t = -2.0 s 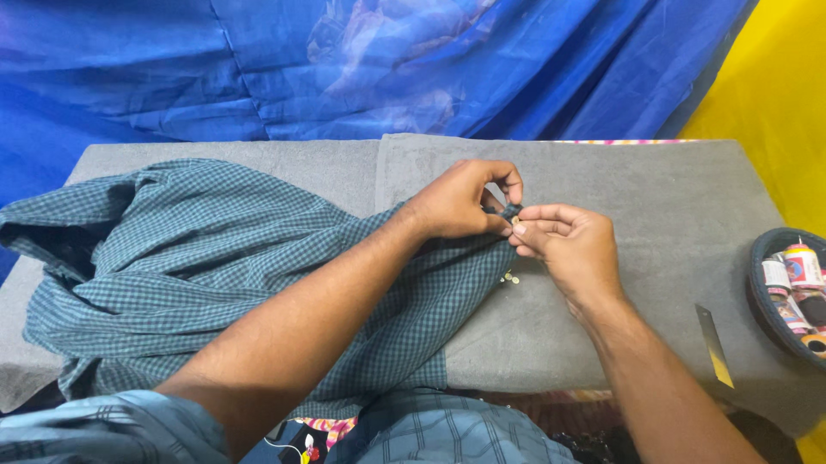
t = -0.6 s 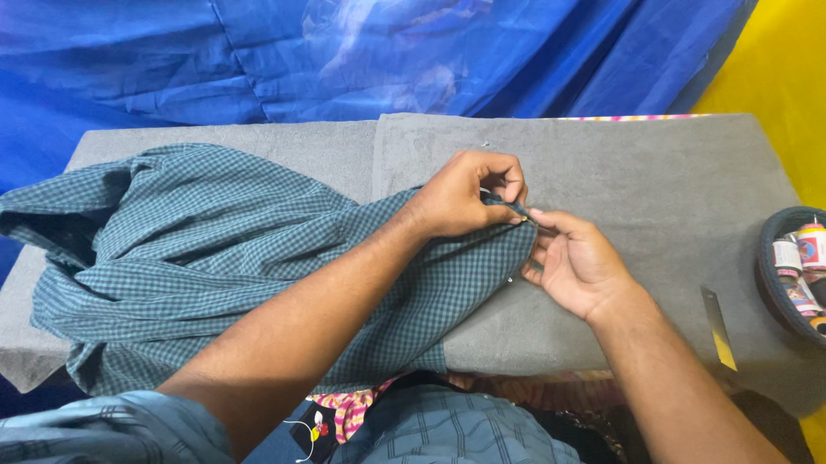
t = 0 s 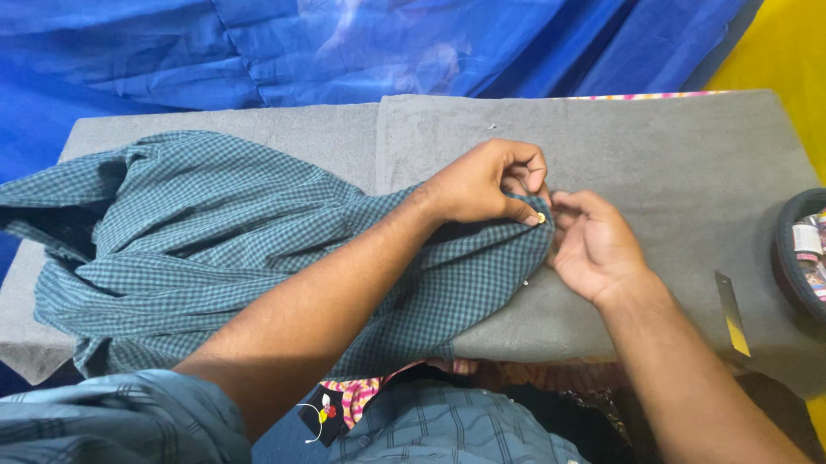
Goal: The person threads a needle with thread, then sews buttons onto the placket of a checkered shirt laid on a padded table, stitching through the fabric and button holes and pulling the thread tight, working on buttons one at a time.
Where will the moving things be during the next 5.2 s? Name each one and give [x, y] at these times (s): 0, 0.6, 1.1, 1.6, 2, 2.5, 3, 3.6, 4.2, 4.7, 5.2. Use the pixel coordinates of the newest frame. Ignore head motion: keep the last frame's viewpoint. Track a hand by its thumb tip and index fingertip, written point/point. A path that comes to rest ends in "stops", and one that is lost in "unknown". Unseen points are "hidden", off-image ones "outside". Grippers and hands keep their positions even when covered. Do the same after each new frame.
teal checkered shirt: [256, 251] [254, 258] [256, 256] [252, 257] [251, 258] [253, 259] [252, 262] [253, 262] [253, 263] [243, 264] [246, 260]
small cream button: [541, 218] [534, 223] [533, 220] [531, 221] [531, 220] [532, 224] [531, 223] [532, 222] [533, 221] [493, 168] [360, 89]
left hand: [537, 222]/[533, 193] [527, 224]/[536, 192] [527, 222]/[530, 189] [526, 225]/[532, 192] [526, 224]/[532, 192] [524, 225]/[529, 194] [526, 226]/[531, 196] [525, 227]/[531, 196] [527, 224]/[533, 193] [486, 169]/[500, 133] [358, 91]/[355, 66]
right hand: [563, 198]/[544, 198] [734, 212]/[733, 217] [544, 227]/[542, 234] [582, 219]/[578, 219] [577, 220]/[562, 214] [568, 216]/[560, 218] [623, 234]/[622, 235] [546, 225]/[536, 226] [567, 230]/[559, 233] [628, 208]/[614, 220] [758, 185]/[740, 204]

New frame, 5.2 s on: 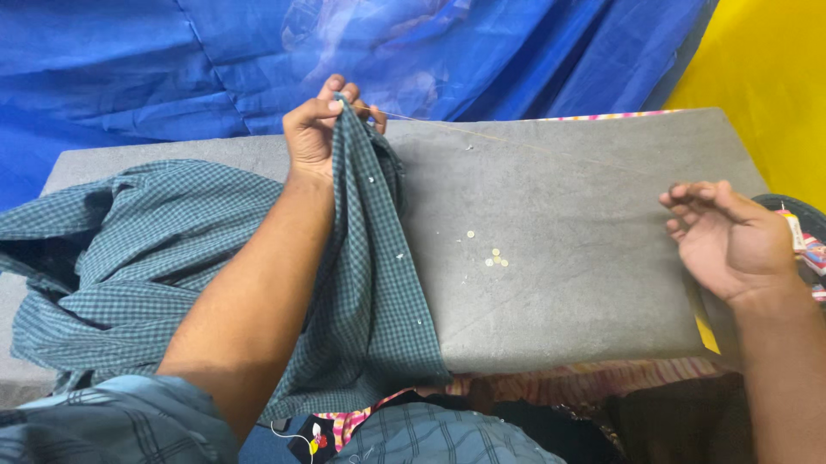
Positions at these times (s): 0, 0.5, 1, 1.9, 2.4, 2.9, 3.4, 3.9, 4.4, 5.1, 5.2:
small cream button: [339, 104] [286, 114] [364, 115] [474, 185] [475, 198] [465, 199] [470, 202] [476, 205] [481, 199] [476, 196] [474, 196]
left hand: [338, 107]/[334, 83] [285, 115]/[277, 97] [360, 117]/[363, 94] [470, 193]/[482, 180] [469, 205]/[478, 181] [464, 206]/[465, 191] [471, 215]/[482, 200] [477, 211]/[482, 195] [476, 207]/[473, 192] [471, 197]/[474, 184] [469, 194]/[473, 185]
right hand: [722, 180]/[706, 199] [817, 207]/[810, 214] outside [494, 209]/[497, 213] [484, 218]/[487, 216] [497, 210]/[501, 209] [489, 207]/[494, 210] [511, 199]/[523, 198] [513, 197]/[525, 194] [507, 202]/[514, 199] [505, 204]/[511, 197]

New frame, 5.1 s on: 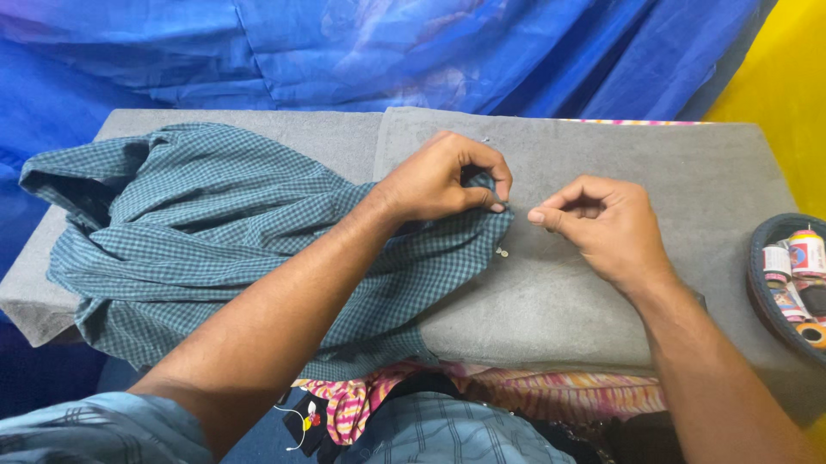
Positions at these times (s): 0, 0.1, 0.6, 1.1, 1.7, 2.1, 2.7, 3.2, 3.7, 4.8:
left hand: [498, 207]/[503, 194] [496, 203]/[501, 194] [497, 208]/[502, 196] [501, 212]/[508, 192] [507, 204]/[516, 190] [500, 212]/[511, 191] [507, 212]/[518, 201] stops
right hand: [535, 216]/[543, 213] [532, 218]/[540, 211] [525, 213]/[524, 200] [520, 223]/[519, 210] [515, 222]/[513, 211] [515, 223]/[513, 211] [515, 221]/[512, 207] stops

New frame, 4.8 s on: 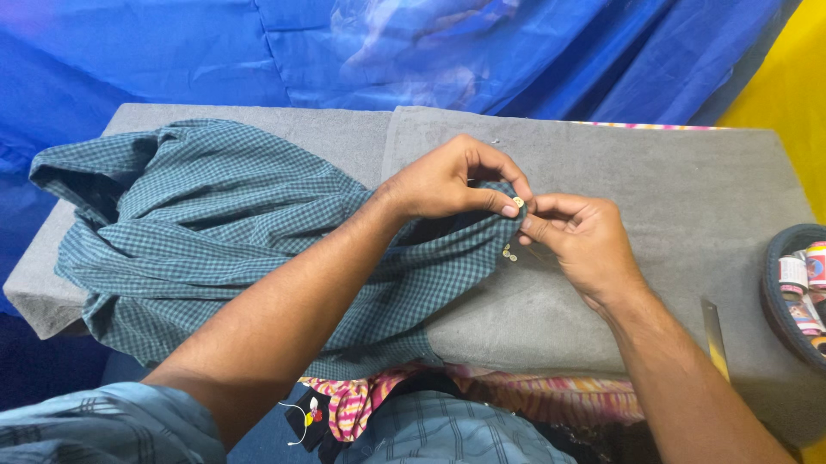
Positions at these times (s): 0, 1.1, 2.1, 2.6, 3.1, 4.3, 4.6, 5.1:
teal checkered shirt: [253, 246] [249, 250] [256, 248] [249, 252] [248, 252] [238, 256] stops
small cream button: [518, 202] [513, 209] [526, 215] [527, 215] hidden hidden [519, 223] [513, 222]
sewing needle with yellow thread: [525, 213] [521, 218] [528, 220] [530, 218] [522, 211] [519, 217] [526, 209] [669, 154]
left hand: [515, 215]/[528, 198] [510, 224]/[523, 205] [520, 220]/[529, 208] [520, 223]/[530, 208] [521, 223]/[526, 212] [522, 225]/[534, 212] [515, 227]/[527, 216] [511, 229]/[520, 217]
right hand: [521, 222]/[514, 212] [529, 222]/[548, 189] [531, 225]/[530, 208] [535, 220]/[539, 201] [523, 219]/[528, 200] [523, 223]/[526, 213] [539, 210]/[539, 202] [705, 128]/[695, 138]

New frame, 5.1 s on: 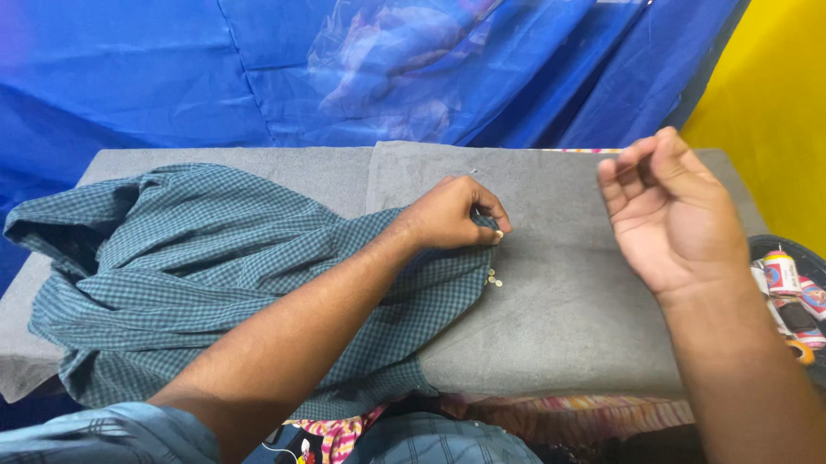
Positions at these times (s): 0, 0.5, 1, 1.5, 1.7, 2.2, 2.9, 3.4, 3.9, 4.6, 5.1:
sewing needle with yellow thread: [635, 161] [527, 251] hidden hidden hidden hidden [624, 267] stops
right hand: [664, 137]/[656, 146] [557, 203]/[547, 201] [523, 256]/[527, 259] [571, 210]/[559, 206] [576, 227]/[572, 213] [617, 252]/[622, 242] [511, 247]/[506, 223] [540, 221]/[535, 230] [617, 217]/[608, 221] [509, 245]/[504, 225] [535, 228]/[531, 229]

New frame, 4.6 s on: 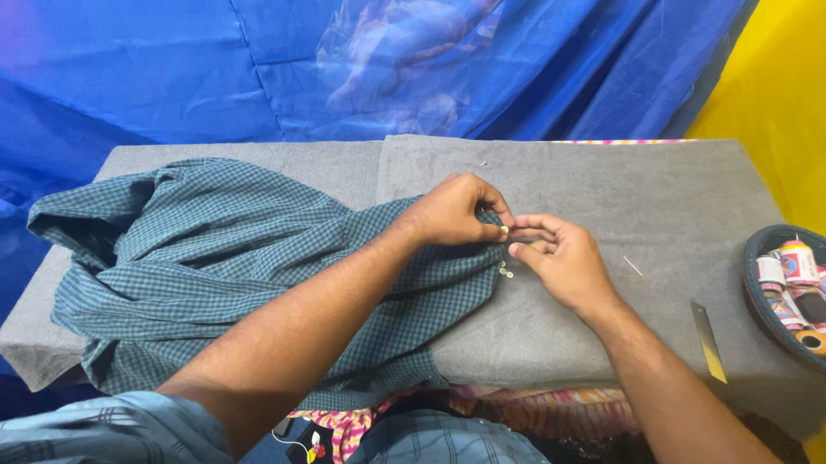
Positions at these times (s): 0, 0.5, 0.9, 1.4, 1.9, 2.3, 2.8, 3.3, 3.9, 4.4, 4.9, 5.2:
small cream button: [505, 229] [503, 233] [498, 231] [499, 227] [502, 223] [498, 217] [499, 214] [501, 216] [502, 223] stops
sewing needle with yellow thread: [632, 264] [632, 264] [632, 264] [632, 264] [632, 264] [632, 264] [633, 264] [634, 264] [579, 231] [512, 232] stops
left hand: [500, 239]/[506, 224] [501, 242]/[504, 229] [496, 238]/[500, 227] [497, 235]/[500, 225] [501, 231]/[507, 221] [498, 226]/[504, 219] [498, 221]/[505, 208] [501, 224]/[505, 211] [502, 232]/[510, 215] stops
right hand: [514, 245]/[509, 224] [540, 227]/[536, 228] [622, 184]/[619, 186] [630, 190]/[627, 194] [648, 187]/[647, 191] [643, 194]/[642, 199] [618, 242]/[613, 235] [641, 271]/[647, 268] [587, 239]/[583, 231] [525, 237]/[519, 229] stops

